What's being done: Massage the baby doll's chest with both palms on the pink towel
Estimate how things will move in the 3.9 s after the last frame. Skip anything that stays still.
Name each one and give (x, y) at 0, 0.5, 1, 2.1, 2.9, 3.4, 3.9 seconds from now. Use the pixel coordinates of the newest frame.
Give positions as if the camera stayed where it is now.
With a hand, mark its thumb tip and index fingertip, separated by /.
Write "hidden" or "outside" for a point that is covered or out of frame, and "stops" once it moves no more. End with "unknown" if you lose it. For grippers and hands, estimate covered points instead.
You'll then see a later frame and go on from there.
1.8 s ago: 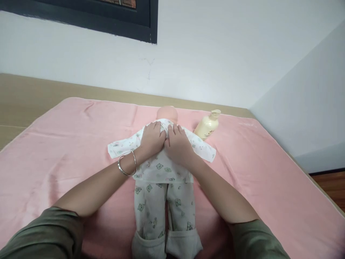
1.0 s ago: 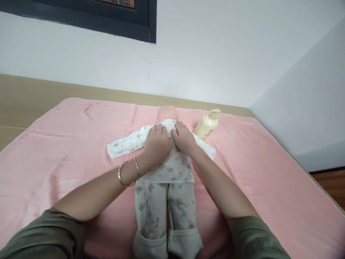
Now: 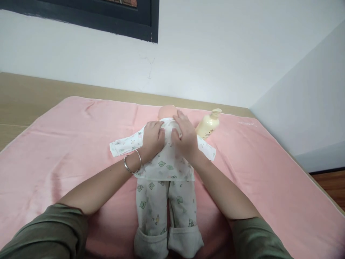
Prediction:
left hand: (161, 128)/(165, 124) (162, 129)/(165, 124) (162, 130)/(166, 127) (203, 97)/(220, 100) (136, 87)/(152, 75) (63, 84)/(99, 65) (156, 117)/(179, 114)
right hand: (174, 129)/(169, 117) (169, 132)/(167, 121) (172, 128)/(169, 113) (207, 106)/(206, 99) (195, 112)/(203, 113) (195, 116)/(201, 110) (194, 131)/(193, 104)

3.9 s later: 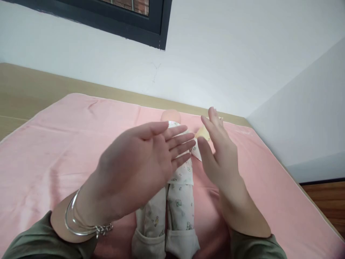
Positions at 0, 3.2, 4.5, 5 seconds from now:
left hand: (169, 123)/(187, 120) (180, 139)/(212, 132) unknown

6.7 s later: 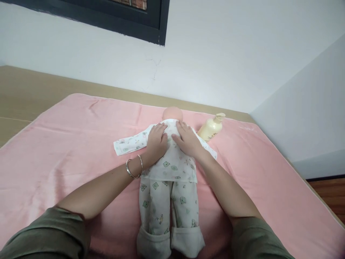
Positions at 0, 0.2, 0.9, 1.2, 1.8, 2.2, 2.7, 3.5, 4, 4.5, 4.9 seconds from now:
left hand: (164, 133)/(168, 126) (164, 133)/(168, 127) (164, 133)/(167, 127) (166, 135)/(169, 126) (171, 138)/(170, 127) (165, 127)/(165, 130) (166, 129)/(168, 128) (166, 131)/(168, 127) (167, 132)/(168, 125) (167, 131)/(167, 124) (169, 135)/(170, 126)
right hand: (173, 134)/(176, 122) (176, 138)/(182, 128) (166, 150)/(169, 134) (174, 132)/(175, 121) (177, 129)/(178, 125) (173, 142)/(172, 129) (173, 141)/(175, 129) (173, 137)/(174, 128) (176, 132)/(176, 125) stops

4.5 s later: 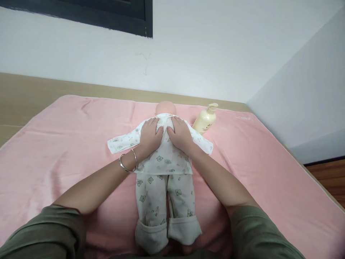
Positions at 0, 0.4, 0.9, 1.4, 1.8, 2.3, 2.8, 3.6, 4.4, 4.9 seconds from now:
left hand: (160, 126)/(160, 119) (162, 129)/(163, 121) (166, 133)/(166, 126) (164, 131)/(165, 125) (159, 124)/(162, 126) (159, 126)/(163, 127) (162, 126)/(163, 122) (160, 127)/(161, 128) (166, 132)/(166, 122) (161, 125)/(161, 119)

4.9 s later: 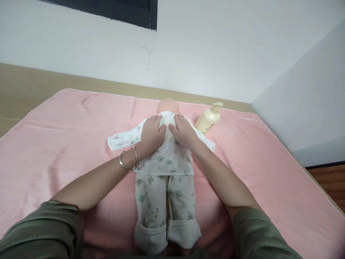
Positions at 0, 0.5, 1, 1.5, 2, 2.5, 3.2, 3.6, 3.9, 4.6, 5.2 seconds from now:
left hand: (162, 124)/(162, 117) (164, 125)/(163, 118) (160, 122)/(163, 122) (167, 133)/(167, 120) (167, 130)/(167, 121) (170, 132)/(168, 119) (167, 130)/(168, 120) (160, 123)/(164, 121) (164, 127)/(165, 119) (162, 123)/(162, 117) (162, 123)/(163, 117)
right hand: (169, 125)/(174, 115) (171, 123)/(175, 115) (166, 133)/(170, 120) (172, 128)/(167, 125) (175, 123)/(171, 121) (173, 122)/(172, 120) (174, 121)/(174, 118) (165, 131)/(164, 119) (169, 125)/(173, 113) stops

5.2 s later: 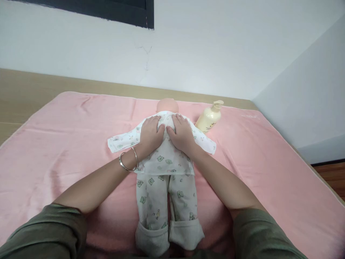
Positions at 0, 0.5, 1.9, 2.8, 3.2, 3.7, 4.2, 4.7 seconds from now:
left hand: (161, 124)/(163, 117) (163, 126)/(164, 121) (167, 130)/(167, 126) (165, 129)/(166, 130) (164, 129)/(165, 125) (161, 124)/(163, 126) (159, 125)/(164, 118) (160, 126)/(162, 118)
right hand: (168, 126)/(171, 115) (168, 127)/(170, 115) (172, 124)/(173, 119) (170, 127)/(174, 117) (171, 124)/(172, 117) (167, 133)/(166, 122) (172, 125)/(171, 110) (168, 127)/(165, 116)

